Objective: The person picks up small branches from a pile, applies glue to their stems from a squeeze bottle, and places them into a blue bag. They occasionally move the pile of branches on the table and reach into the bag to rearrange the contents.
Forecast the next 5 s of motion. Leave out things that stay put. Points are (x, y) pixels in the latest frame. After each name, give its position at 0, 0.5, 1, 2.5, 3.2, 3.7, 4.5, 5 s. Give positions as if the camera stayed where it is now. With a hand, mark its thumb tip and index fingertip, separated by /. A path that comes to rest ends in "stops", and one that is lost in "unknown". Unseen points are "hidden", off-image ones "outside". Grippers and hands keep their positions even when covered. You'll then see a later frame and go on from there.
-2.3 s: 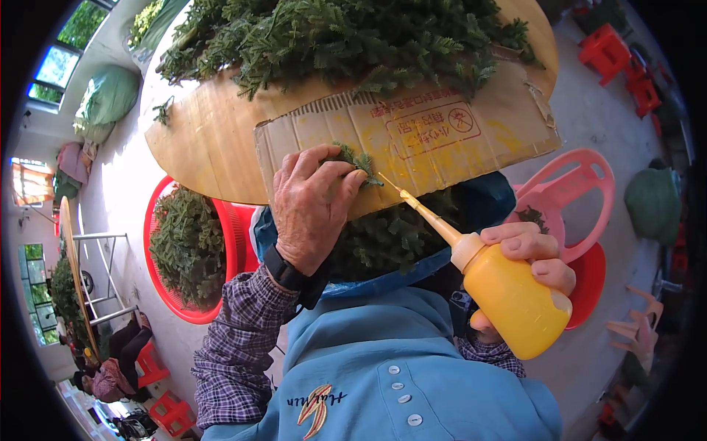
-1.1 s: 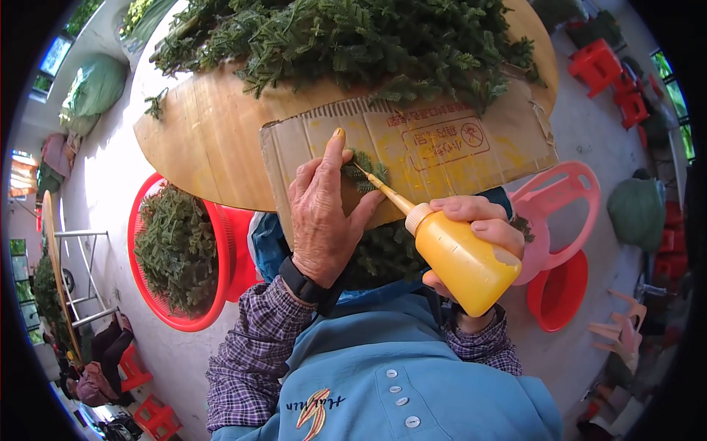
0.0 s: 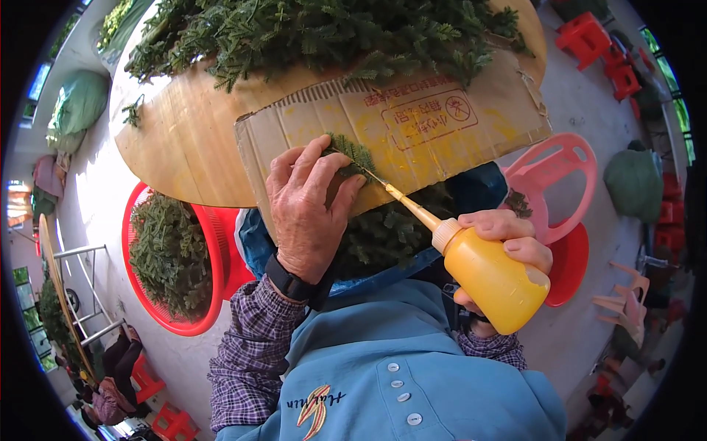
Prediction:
yellow glue squeeze bottle: (489, 275) (501, 285) (512, 292) (550, 277) (536, 258) (541, 256) (510, 253) (461, 247)
small green fir sprig: hidden hidden hidden hidden hidden (299, 132) (344, 155) (345, 157)
left hand: (350, 180)/(341, 158) (352, 181)/(341, 165) (344, 182)/(335, 168) (348, 251)/(354, 236) (249, 28)/(242, 28) (282, 160)/(266, 168) (354, 188)/(335, 155) (354, 184)/(322, 139)

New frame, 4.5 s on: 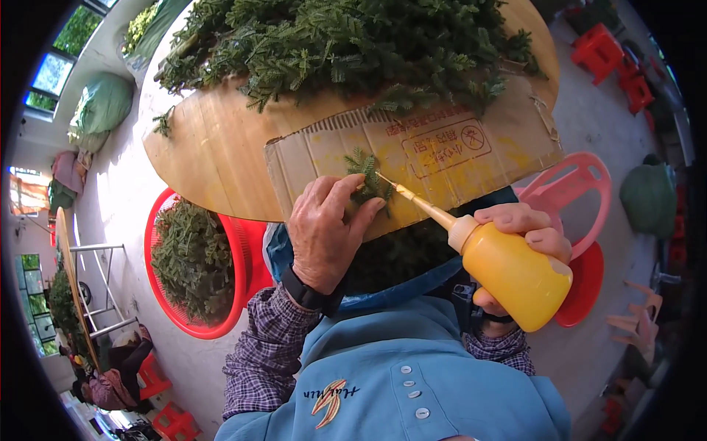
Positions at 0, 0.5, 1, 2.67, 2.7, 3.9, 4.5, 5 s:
yellow glue squeeze bottle: (511, 272) (469, 266) (467, 265) (495, 307) (494, 309) (532, 298) stops
left hand: (376, 209)/(359, 178) (376, 206)/(348, 163) (377, 205)/(349, 164) (361, 197)/(348, 165) (361, 197)/(348, 165) (316, 127)/(311, 84) (295, 100)/(300, 76) (293, 160)/(294, 144)
right hand: (461, 302)/(532, 239) (417, 291)/(481, 233) (418, 287)/(481, 234) (446, 327)/(510, 283) (446, 328)/(510, 285) (493, 326)/(550, 274) (488, 323)/(548, 270) (491, 324)/(551, 266)

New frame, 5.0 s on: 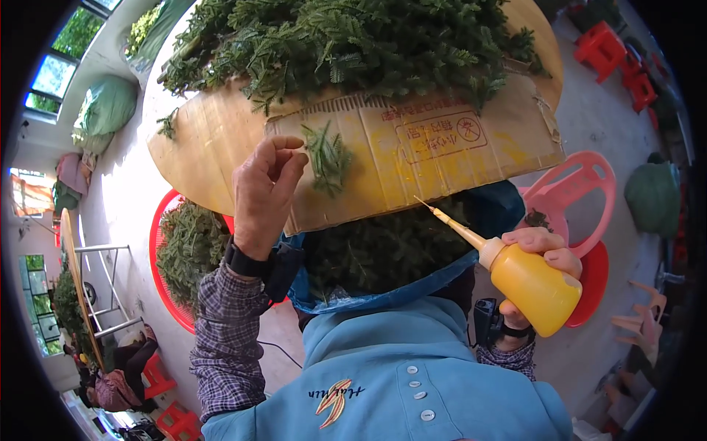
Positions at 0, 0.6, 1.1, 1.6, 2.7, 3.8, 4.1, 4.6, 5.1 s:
yellow glue squeeze bottle: (531, 286) (531, 284) (525, 290) (518, 290) (487, 228) (484, 266) (478, 265) (432, 230) (425, 226)
small green fir sprig: (321, 158) (307, 169) (317, 197) (322, 197) hidden (318, 168) (324, 173) stops
small green fir sprig: (334, 158) (327, 160) (335, 143) stops
left hand: (294, 155)/(295, 140) (302, 182)/(295, 158) (298, 211)/(302, 194) (308, 218)/(311, 204) (350, 173)/(332, 169) (323, 194)/(318, 169) (320, 193)/(312, 173) stops
right hand: (489, 316)/(550, 258) (490, 314)/(550, 258) (481, 320)/(544, 264) (471, 325)/(538, 265) (497, 288)/(531, 196) (434, 304)/(503, 237) (428, 303)/(496, 234) (385, 266)/(447, 194) (382, 271)/(437, 190)

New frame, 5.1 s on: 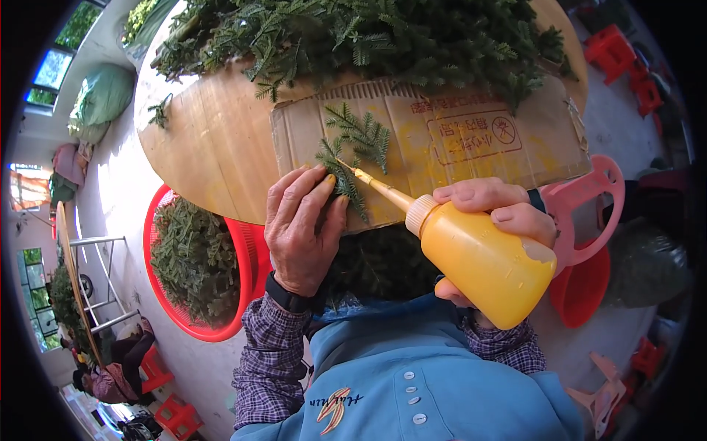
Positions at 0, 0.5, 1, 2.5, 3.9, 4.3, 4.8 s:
yellow glue squeeze bottle: (482, 260) (485, 270) (486, 279) (481, 331) (535, 233) (498, 211) (509, 224)
small green fir sprig: (361, 133) (361, 133) (361, 133) (361, 133) (361, 153) stops
right hand: (425, 306)/(499, 220) (427, 309)/(501, 233) (428, 311)/(502, 244) (434, 349)/(497, 304) (477, 279)/(548, 187) (442, 261)/(509, 165) (454, 268)/(521, 181)

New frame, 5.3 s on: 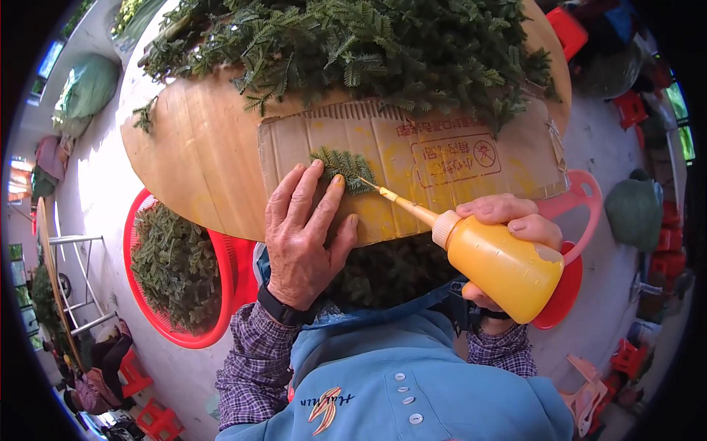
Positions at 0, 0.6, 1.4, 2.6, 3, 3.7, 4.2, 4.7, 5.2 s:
yellow glue squeeze bottle: (500, 263) (514, 274) (540, 277) (548, 274) (548, 282) (503, 305) (500, 292) (487, 277) (498, 291)
small green fir sprig: (344, 169) (347, 170) (369, 214) hidden hidden hidden hidden hidden hidden
small green fir sprig: hidden hidden hidden (325, 176) (340, 176) (367, 174) (374, 175) stops
left hand: (341, 218)/(337, 181) (339, 219)/(337, 181) (350, 228)/(346, 210) (340, 235)/(333, 228) (332, 203)/(326, 177) (363, 208)/(349, 170) (363, 194)/(353, 155) (366, 195)/(355, 155) unknown
right hand: (448, 299)/(516, 228) (464, 305)/(530, 241) (509, 310)/(558, 245) (525, 308)/(565, 237) (520, 321)/(566, 244) (444, 332)/(527, 273) (443, 316)/(523, 257) (431, 297)/(507, 243) (444, 311)/(518, 260)

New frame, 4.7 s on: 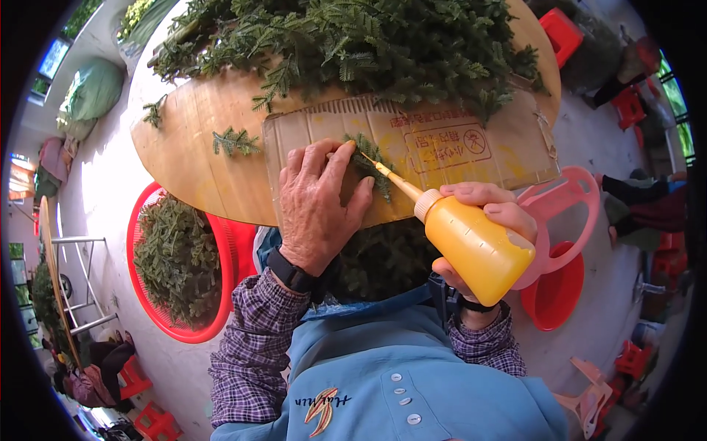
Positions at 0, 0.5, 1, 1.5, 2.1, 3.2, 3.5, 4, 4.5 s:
yellow glue squeeze bottle: (475, 246) (487, 260) (494, 281) (493, 298) (485, 304) (539, 268) (539, 259) (541, 249) (510, 251)
small green fir sprig: (234, 142) (234, 142) (234, 142) (234, 142) (234, 142) (234, 142) (231, 131) (326, 154) (333, 159)
right hand: (422, 268)/(492, 211) (436, 283)/(504, 228) (442, 300)/(511, 253) (439, 323)/(511, 270) (431, 326)/(502, 276) (517, 312)/(561, 231) (519, 301)/(559, 222) (517, 285)/(561, 215) (459, 290)/(530, 211)

